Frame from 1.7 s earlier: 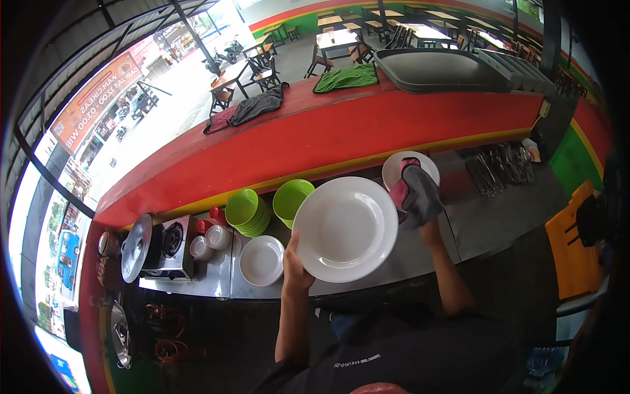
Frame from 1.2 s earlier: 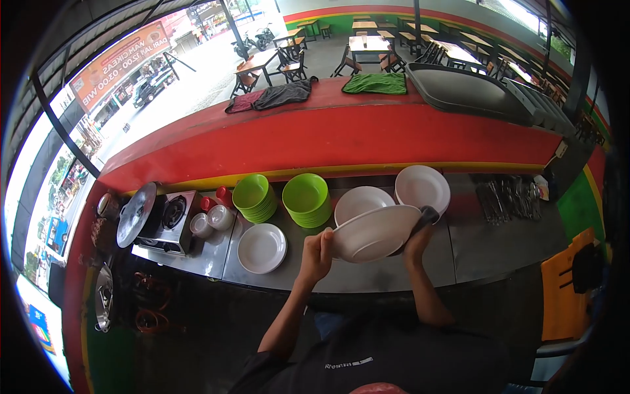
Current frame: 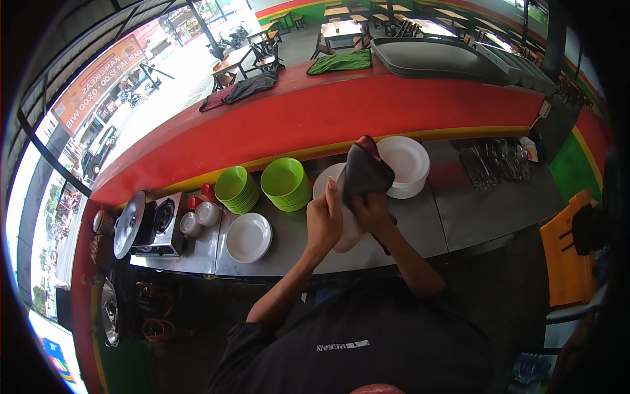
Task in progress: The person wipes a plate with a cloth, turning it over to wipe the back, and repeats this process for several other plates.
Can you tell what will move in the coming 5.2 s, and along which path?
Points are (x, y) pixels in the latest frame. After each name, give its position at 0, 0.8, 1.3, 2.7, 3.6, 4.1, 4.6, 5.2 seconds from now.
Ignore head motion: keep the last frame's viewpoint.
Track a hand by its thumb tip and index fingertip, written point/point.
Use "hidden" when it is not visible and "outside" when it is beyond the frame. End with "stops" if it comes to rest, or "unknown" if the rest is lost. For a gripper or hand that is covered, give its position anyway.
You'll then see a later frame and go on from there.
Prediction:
gray and pink cloth: (366, 170) (407, 198) (355, 256) (384, 202) (329, 233) (277, 234) (294, 241) (248, 225)
white plate: (345, 215) (379, 222) (368, 228) (345, 197) (342, 190) stops
white plate: (248, 237) (248, 237) (248, 237) (248, 237) (248, 237) (243, 236) (213, 235) (273, 230)
left hand: (329, 181)/(334, 210) (362, 222)/(353, 242) (318, 257)/(328, 255) (320, 198)/(317, 194) (283, 217)/(282, 212) (234, 247)/(231, 247) (202, 241)/(206, 239) (241, 217)/(255, 219)
right hand: (351, 194)/(353, 167) (399, 207)/(391, 198) (371, 219)/(362, 219) (376, 198)/(376, 201) (322, 237)/(325, 237) (275, 238)/(278, 240) (301, 250)/(306, 242) (227, 236)/(242, 216)

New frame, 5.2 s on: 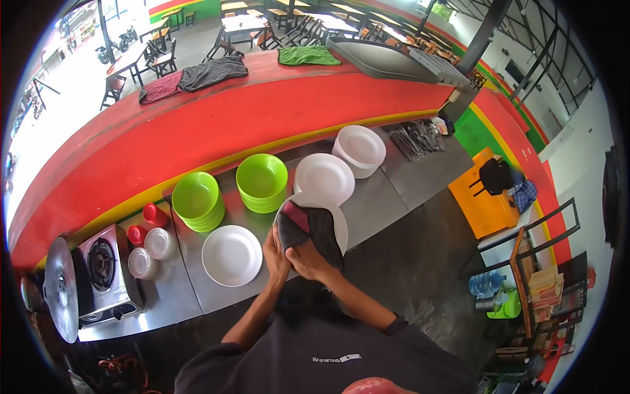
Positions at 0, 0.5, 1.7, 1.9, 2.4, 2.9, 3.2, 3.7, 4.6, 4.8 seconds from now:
gray and pink cloth: (309, 229) (290, 239) (290, 219) (299, 208) (293, 222) (280, 234) (283, 209) (292, 226) (279, 233) (279, 221)
white plate: (313, 229) (286, 214) (292, 239) (284, 236) (295, 230) (273, 221) (289, 243) (260, 231) (254, 231) (272, 188)
left hand: (276, 226)/(285, 224) (255, 213)/(257, 208) (256, 219)/(262, 218) (248, 219)/(258, 222) (259, 213)/(269, 217) (238, 213)/(246, 212) (251, 218)/(259, 220) (227, 209)/(232, 205) (248, 215)/(256, 203) (219, 184)/(224, 174)
right hand: (290, 251)/(283, 223) (274, 266)/(270, 253) (264, 236)/(264, 217) (277, 227)/(279, 211) (268, 240)/(266, 226) (261, 257)/(258, 239) (256, 230)/(255, 209) (296, 218)/(294, 202) (282, 217)/(279, 202) (303, 188)/(310, 177)

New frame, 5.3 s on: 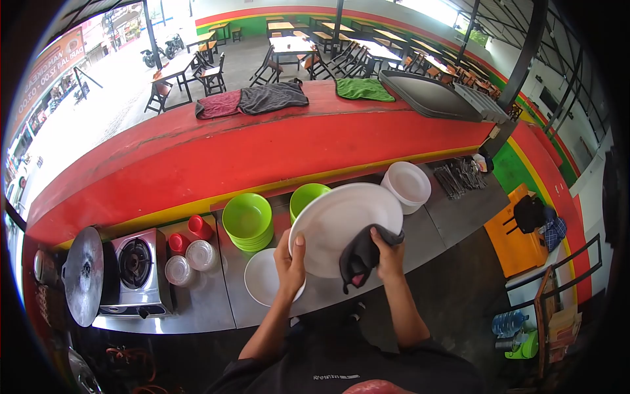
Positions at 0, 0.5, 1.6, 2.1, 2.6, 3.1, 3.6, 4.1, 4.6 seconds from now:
gray and pink cloth: (362, 256) (364, 261) (364, 283) (336, 232) (314, 254) (411, 227) (426, 217) (414, 216) (405, 218)
white plate: (345, 229) (339, 265) (329, 274) (316, 256) (287, 239) (386, 210) (415, 228) (410, 205) (403, 203)
left hand: (300, 237)/(304, 227) (337, 270)/(353, 250) (311, 259)/(317, 249) (288, 248)/(292, 243) (252, 240)/(253, 227) (353, 214)/(342, 208) (411, 210)/(405, 222) (409, 200)/(404, 212) (410, 206)/(402, 220)
right hand: (372, 230)/(373, 225) (356, 259)/(358, 250) (357, 265)/(359, 249) (305, 254)/(304, 229) (308, 283)/(305, 265) (421, 197)/(416, 195) (422, 203)/(420, 191) (419, 188)/(409, 185) (401, 191)/(391, 192)

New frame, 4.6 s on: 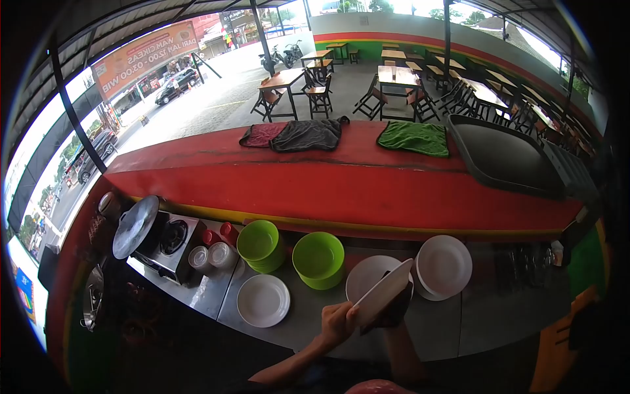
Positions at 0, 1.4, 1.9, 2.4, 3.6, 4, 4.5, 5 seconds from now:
gray and pink cloth: (393, 309) (446, 339) (437, 340) (470, 326) (441, 356) (429, 338) (406, 335) (401, 321)
white plate: (382, 295) (428, 330) (438, 312) (434, 345) (405, 350) (388, 358) (378, 309) (379, 289)
left hand: (356, 305)/(351, 314) (423, 335)/(418, 337) (413, 331)/(425, 327) (448, 342)/(434, 348) (371, 341)/(376, 357) (354, 356)/(370, 359) (352, 313)/(352, 304) (358, 296)/(351, 285)
right hand: (403, 277)/(393, 273) (473, 315)/(461, 306) (434, 342)/(446, 321) (458, 333)/(468, 315) (462, 330)/(448, 340) (453, 334)/(439, 332) (415, 320)/(411, 320) (407, 305)/(407, 309)

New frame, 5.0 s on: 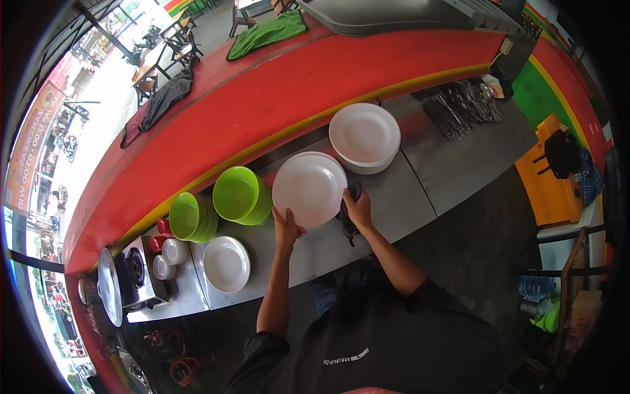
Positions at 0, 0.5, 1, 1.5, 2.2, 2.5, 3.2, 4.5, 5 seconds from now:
gray and pink cloth: (349, 210) (342, 226) (256, 247) (249, 246) (267, 318) (292, 317) (253, 324) (249, 350) (267, 340)
white plate: (226, 264) (226, 264) (226, 264) (218, 267) (263, 309) (276, 338) (252, 336) (266, 350) (255, 348)
left hand: (289, 208)/(279, 201) (279, 207)/(274, 202) (207, 267)/(193, 271) (204, 276)/(201, 275) (226, 303)/(242, 301) (240, 322)/(252, 326) (211, 317)/(225, 324) (231, 327)/(246, 329) (217, 335)/(224, 340)
right hand: (344, 191)/(348, 194) (352, 210)/(353, 210) (251, 240)/(261, 237) (244, 244)/(249, 241) (244, 331)/(245, 315) (268, 324)/(271, 312) (237, 339)/(231, 324) (234, 357)/(231, 341) (266, 348)/(277, 337)

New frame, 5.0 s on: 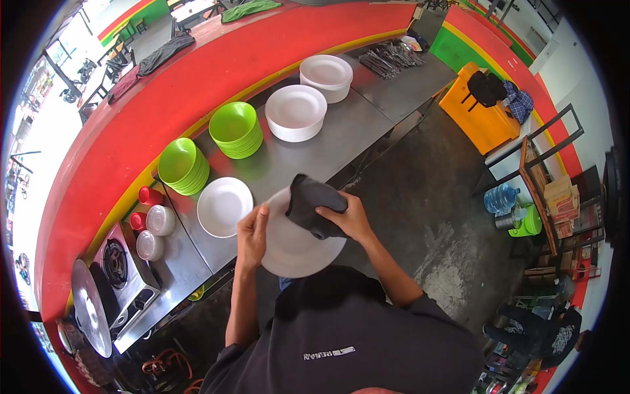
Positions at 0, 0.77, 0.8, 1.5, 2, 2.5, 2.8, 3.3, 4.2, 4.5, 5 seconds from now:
gray and pink cloth: (315, 205) (340, 203) (337, 208) (325, 223) (324, 160) (366, 186) (365, 178) (345, 170) (306, 172) (334, 166) (333, 120)
white plate: (301, 232) (319, 225) (320, 230) (312, 200) (306, 215) (311, 209) (313, 205) (312, 206) (325, 180) (292, 163) (296, 146)
left hand: (263, 206)/(267, 225) (294, 207)/(293, 198) (299, 210)/(299, 201) (278, 194)/(286, 198) (268, 197)/(277, 205) (261, 199)/(277, 191) (277, 204)/(276, 222) (268, 191)/(277, 216) (283, 172)/(302, 194) (244, 161)/(267, 164) (254, 132)/(261, 157)
right hand: (318, 209)/(323, 200) (343, 207)/(347, 199) (342, 210)/(346, 201) (291, 240)/(296, 205) (328, 159)/(332, 156) (366, 183)/(368, 170) (362, 175)/(358, 170) (345, 181)/(342, 168) (304, 197)/(305, 178) (326, 180)/(331, 167) (336, 114)/(328, 122)

